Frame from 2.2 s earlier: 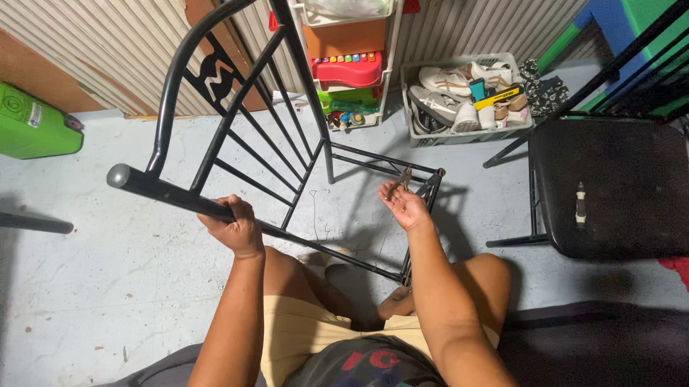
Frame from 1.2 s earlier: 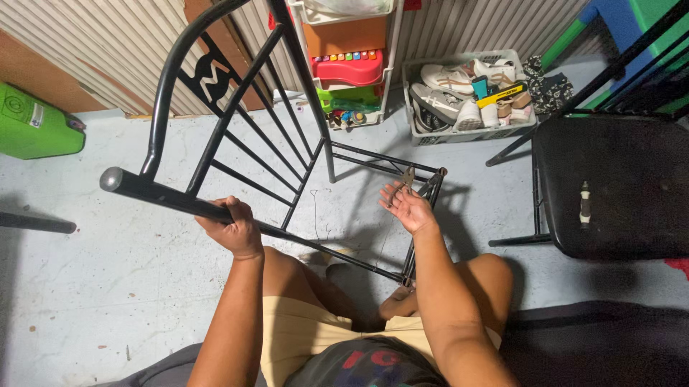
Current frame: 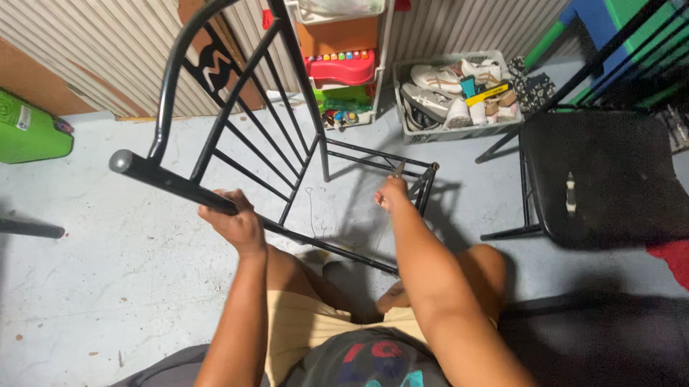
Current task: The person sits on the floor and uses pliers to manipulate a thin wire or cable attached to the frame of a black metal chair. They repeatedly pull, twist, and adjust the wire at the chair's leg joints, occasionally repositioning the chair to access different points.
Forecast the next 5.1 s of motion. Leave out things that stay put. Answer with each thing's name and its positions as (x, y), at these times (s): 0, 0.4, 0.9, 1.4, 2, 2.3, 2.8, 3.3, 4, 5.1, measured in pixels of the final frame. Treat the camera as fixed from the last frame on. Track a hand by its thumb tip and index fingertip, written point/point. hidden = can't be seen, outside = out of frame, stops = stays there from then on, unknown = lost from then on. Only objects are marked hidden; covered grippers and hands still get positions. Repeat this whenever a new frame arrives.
metal pliers: (397, 173) (417, 196) (401, 186) (402, 179) (404, 174) (404, 175) (402, 180) (404, 183) (415, 197) (400, 211)
thin wire with looped end: (311, 212) (311, 212) (311, 212) (311, 212) (311, 212) (311, 212) (311, 212) (311, 212) (311, 212) (331, 210)
left hand: (241, 194)/(220, 200) (373, 243)/(368, 232) (377, 253)/(370, 253) (376, 254)/(367, 254) (378, 254)/(369, 254) (376, 253)/(367, 254) (376, 252)/(368, 253) (377, 252)/(369, 253) (378, 253)/(371, 254) (321, 245)/(319, 243)
right hand: (387, 173)/(383, 179) (411, 200)/(408, 201) (398, 193)/(394, 190) (397, 181)/(399, 187) (406, 183)/(419, 176) (402, 186)/(406, 184) (403, 194)/(403, 193) (411, 195)/(411, 191) (422, 191)/(415, 196) (398, 225)/(405, 231)

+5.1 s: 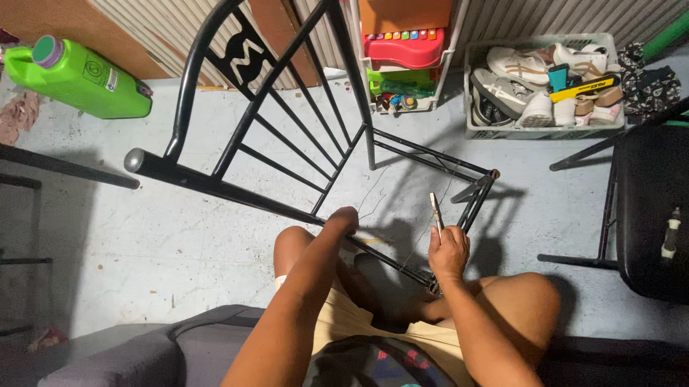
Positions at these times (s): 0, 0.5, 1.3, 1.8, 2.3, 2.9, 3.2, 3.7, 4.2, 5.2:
thin wire with looped end: (364, 200) (374, 193) (364, 193) (348, 187) (353, 180) (351, 196) (352, 193) (350, 184) (352, 194) (376, 191)
left hand: (351, 232)/(349, 229) (358, 220)/(359, 217) (351, 219)/(355, 211) (338, 208)/(338, 204) (333, 218)/(354, 192) (346, 219)/(347, 218) (351, 207)/(348, 187) (339, 213)/(334, 193) (349, 224)/(346, 218) (362, 215)/(365, 212)

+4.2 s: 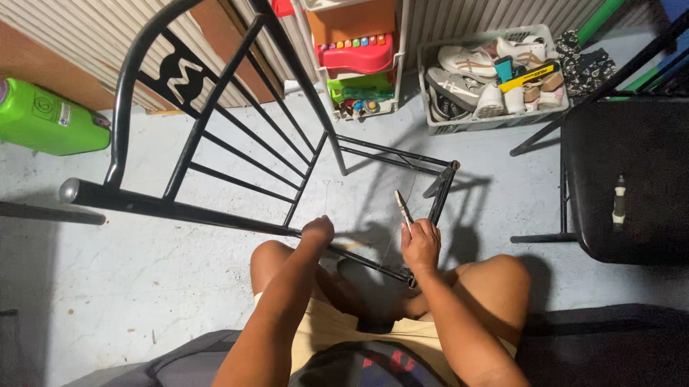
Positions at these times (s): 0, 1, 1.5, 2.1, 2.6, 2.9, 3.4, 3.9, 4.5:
metal pliers: (404, 211) (402, 211) (377, 222) (371, 224) (359, 205) (361, 204) (362, 197) (362, 195) (373, 203)
thin wire with looped end: (325, 202) (347, 196) (350, 197) (339, 194) (341, 200) (343, 199) (344, 191) stops
left hand: (327, 232)/(324, 227) (337, 222)/(339, 218) (338, 222)/(341, 220) (337, 214)/(342, 218) stops
right hand: (402, 225)/(409, 230) (404, 226)/(410, 232) (384, 232)/(394, 238) (377, 236)/(386, 237) (365, 220)/(371, 217) (367, 216)/(374, 216) (366, 199)/(374, 205) (370, 202)/(370, 199) (376, 213)/(379, 219)

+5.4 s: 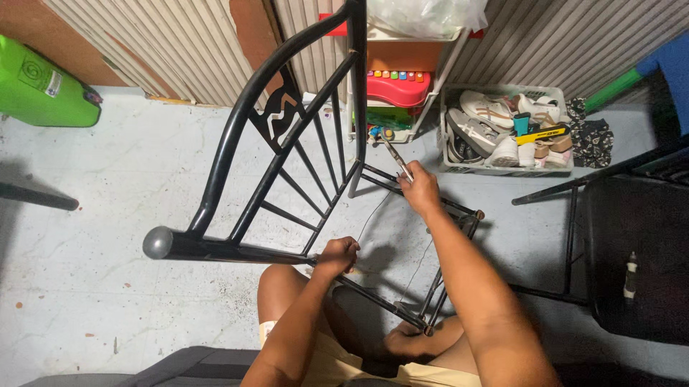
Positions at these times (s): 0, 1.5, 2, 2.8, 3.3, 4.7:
metal pliers: (398, 160) (407, 239) (407, 240) (398, 243) (409, 246) (426, 240)
thin wire with looped end: (369, 216) (393, 223) (395, 225) (392, 223) (400, 225) (411, 226)
left hand: (357, 245)/(358, 252) (395, 221)/(400, 221) (397, 224)/(401, 227) (391, 221)/(396, 220) (397, 221)/(401, 214) (402, 228)/(413, 220)
right hand: (399, 178)/(407, 172) (408, 257)/(406, 239) (406, 254)/(404, 240) (410, 256)/(392, 250) (409, 261)/(404, 254) (433, 260)/(436, 238)

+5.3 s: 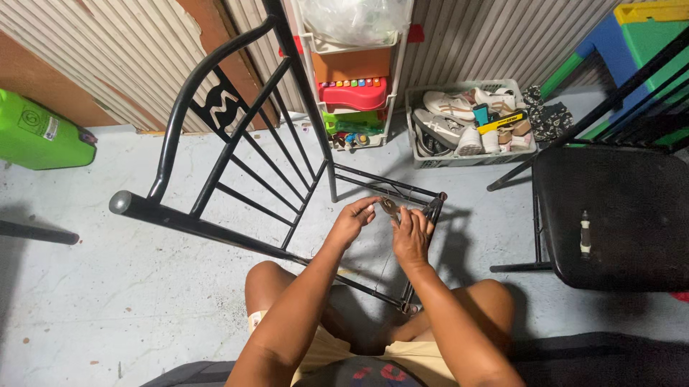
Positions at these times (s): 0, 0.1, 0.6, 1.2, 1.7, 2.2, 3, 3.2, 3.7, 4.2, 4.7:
black metal chair frame without seat: (305, 202) (305, 202) (305, 202) (305, 202) (305, 203) (306, 202) (306, 202) (306, 202) (333, 166) (390, 158) (371, 162)
metal pliers: (392, 211) (391, 211) (391, 208) (388, 201) (386, 177) (390, 184) (430, 174) (407, 185) (442, 207) (383, 273) (354, 269)
thin wire with looped end: (375, 202) (375, 202) (373, 200) (362, 195) (346, 209) (345, 203) stops
left hand: (374, 208)/(381, 201) (373, 208)/(382, 201) (373, 209)/(382, 201) (365, 202)/(369, 196) (336, 251)/(328, 253) (335, 248)/(329, 252) (327, 261)/(309, 255) (342, 272)/(338, 275) (323, 244)/(321, 243) (310, 172)/(314, 164) (293, 189)/(301, 169)
right hand: (392, 223)/(403, 207) (388, 222)/(402, 207) (384, 216)/(397, 205) (388, 212)/(393, 204) (387, 184)/(396, 186) (389, 187)/(396, 196) (430, 183)/(436, 184) (413, 191)/(419, 192) (436, 215)/(439, 219) (379, 278)/(372, 278) (349, 273)/(343, 277)

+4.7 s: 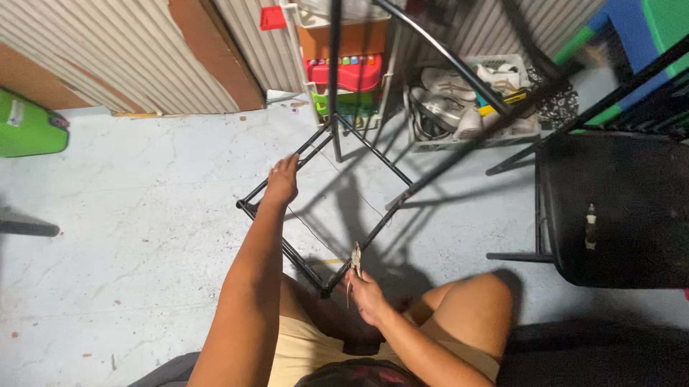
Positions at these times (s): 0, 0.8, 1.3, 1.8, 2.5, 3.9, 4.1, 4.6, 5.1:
metal pliers: (355, 266) (405, 257) (404, 242) (401, 243) (403, 246) (395, 242) stops
thin wire with looped end: (351, 187) (351, 187) (362, 216) (361, 222) (365, 215) (367, 205) (366, 200) (364, 200) (360, 200)
left hand: (289, 180)/(299, 157) (361, 260)/(368, 246) (364, 257)/(368, 250) (364, 258)/(366, 250) (385, 240)/(376, 240) (383, 243)/(369, 224) (394, 228)/(381, 231) (389, 225)/(378, 229) (387, 223)/(378, 231)
right hand: (350, 270)/(344, 274) (401, 269)/(406, 274) (416, 255)/(420, 245) (417, 253)/(419, 249) (407, 253)/(420, 250) (400, 252)/(405, 244) (399, 248)/(401, 242) (401, 256)/(400, 240) (403, 262)/(402, 241)

